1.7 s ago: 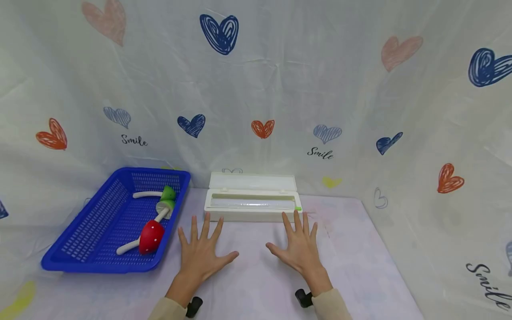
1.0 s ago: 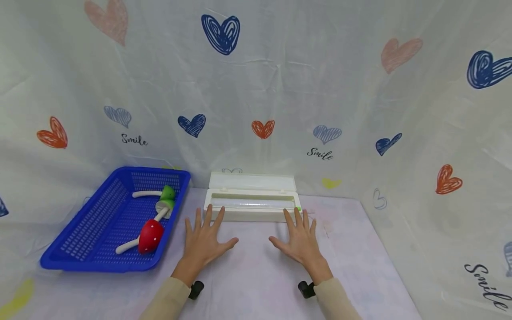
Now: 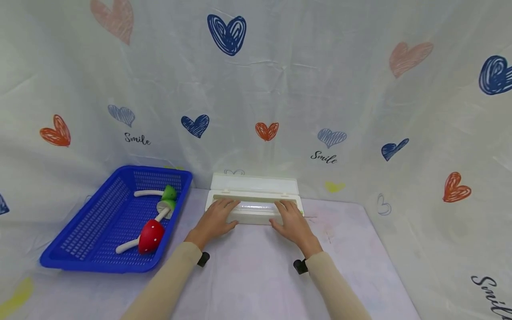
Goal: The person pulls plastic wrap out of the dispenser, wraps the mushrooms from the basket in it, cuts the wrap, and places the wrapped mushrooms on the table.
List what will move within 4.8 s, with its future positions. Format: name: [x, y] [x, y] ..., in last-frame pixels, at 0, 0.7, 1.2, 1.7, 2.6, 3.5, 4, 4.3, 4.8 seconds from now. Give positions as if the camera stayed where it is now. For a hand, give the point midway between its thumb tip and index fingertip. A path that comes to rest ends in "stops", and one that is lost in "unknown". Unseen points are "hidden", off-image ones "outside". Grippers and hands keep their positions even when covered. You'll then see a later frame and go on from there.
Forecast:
clear plastic wrap: [255, 207] [254, 207] [254, 207] [254, 207] [256, 209] [256, 212] [257, 215] [257, 218] [257, 224]
left hand: [236, 213] [230, 211] [231, 210] [230, 210] [230, 212] [229, 220] [229, 227] [229, 232] [229, 238]
right hand: [271, 212] [272, 212] [272, 210] [273, 214] [276, 214] [279, 219] [281, 225] [282, 228] [283, 236]

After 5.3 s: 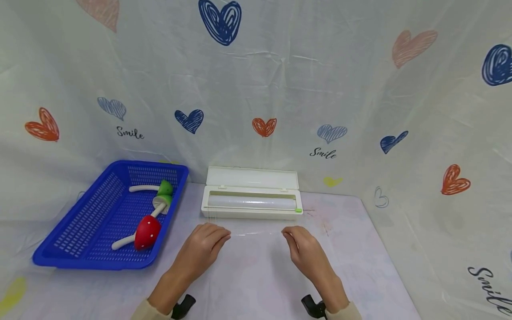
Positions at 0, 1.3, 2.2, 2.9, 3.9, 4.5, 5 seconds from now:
clear plastic wrap: [254, 223] [254, 228] [255, 228] [255, 230] [252, 242] [251, 250] [250, 250]
left hand: [225, 239] [225, 246] [226, 249] [226, 248] [220, 281] [220, 295] [217, 295]
right hand: [282, 236] [284, 242] [287, 244] [286, 245] [280, 275] [279, 290] [277, 287]

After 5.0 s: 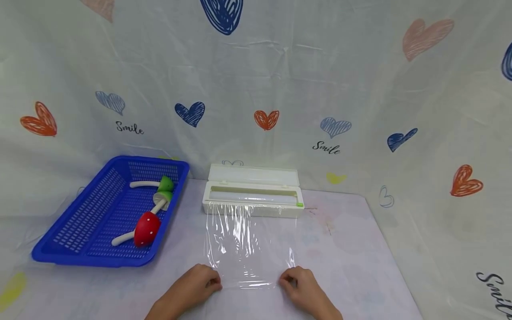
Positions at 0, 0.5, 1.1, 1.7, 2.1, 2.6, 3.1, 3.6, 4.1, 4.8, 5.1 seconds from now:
red-capped toy mushroom: [144, 230] [144, 230] [144, 230] [144, 230] [144, 230] [144, 230] [145, 231] [145, 226] [140, 209] [180, 198] [209, 209]
left hand: [216, 294] [214, 293] [196, 253] [136, 212] [134, 215] [130, 230] [128, 237] [126, 231] [120, 217] [164, 208] [194, 217]
right hand: [277, 287] [283, 268] [281, 276] stops

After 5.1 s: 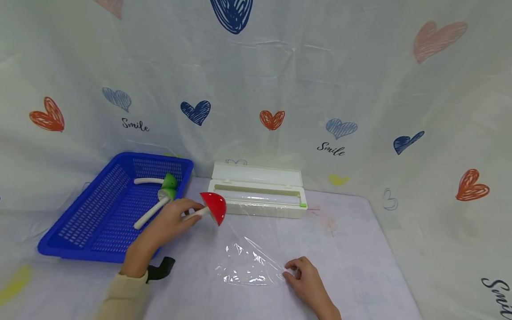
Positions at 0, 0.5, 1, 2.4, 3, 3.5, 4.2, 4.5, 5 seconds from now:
red-capped toy mushroom: [213, 208] [253, 226] [267, 238] [267, 239] [264, 236] stops
clear plastic wrap: [251, 249] [252, 252] [255, 259] [256, 254] [251, 253] [248, 252] [244, 249] [243, 248] [248, 232]
left hand: [198, 216] [241, 232] [256, 243] [254, 246] [254, 246] [238, 251] [216, 282] [217, 269] [234, 236]
right hand: [282, 276] [282, 276] [282, 277] [291, 254] [270, 237] [266, 236] stops

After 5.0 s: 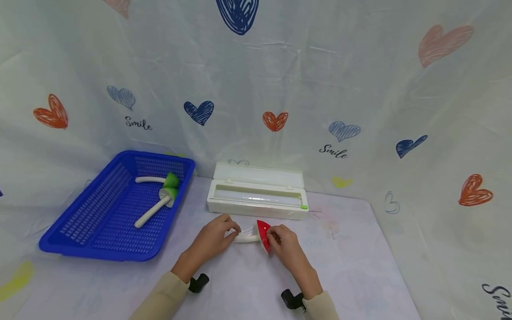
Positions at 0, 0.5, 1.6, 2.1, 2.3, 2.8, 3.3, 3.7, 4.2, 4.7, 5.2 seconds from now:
red-capped toy mushroom: [262, 236] [262, 235] [264, 221] [264, 216] [266, 215] [268, 213] [271, 211] [274, 210] [277, 211] [280, 214] [282, 220]
clear plastic wrap: [249, 233] [251, 231] [251, 221] [251, 214] [251, 211] [253, 209] [254, 206] [255, 206] [256, 207] [258, 209] [258, 214]
left hand: [235, 237] [239, 221] [239, 224] [240, 222] [241, 222] [242, 222] [243, 219] [244, 220] [245, 221] [248, 223] [247, 230]
right hand: [264, 238] [265, 238] [269, 230] [265, 220] [265, 217] [268, 215] [271, 213] [275, 214] [278, 216] [281, 219] [284, 225]

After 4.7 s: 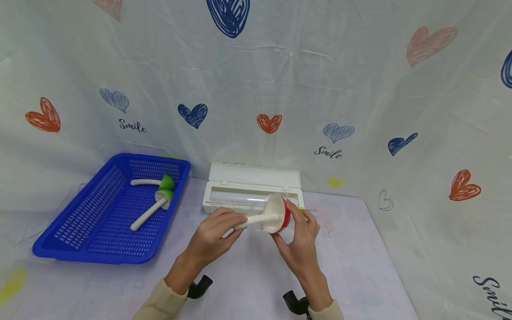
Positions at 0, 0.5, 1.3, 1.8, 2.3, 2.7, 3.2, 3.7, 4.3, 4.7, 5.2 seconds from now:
red-capped toy mushroom: [274, 215] [274, 225] [269, 242] [265, 242] [262, 232] [259, 226] [258, 224] [262, 222] stops
clear plastic wrap: [252, 211] [253, 216] [255, 233] [251, 226] [248, 229] [244, 226] [242, 225] [276, 228] stops
left hand: [243, 224] [241, 232] [239, 254] [236, 250] [237, 239] [234, 234] [233, 226] [251, 210] [281, 204] [293, 204] [299, 205]
right hand: [276, 220] [278, 226] [269, 246] [264, 242] [262, 235] [257, 229] [263, 226] [290, 208] [293, 205] stops

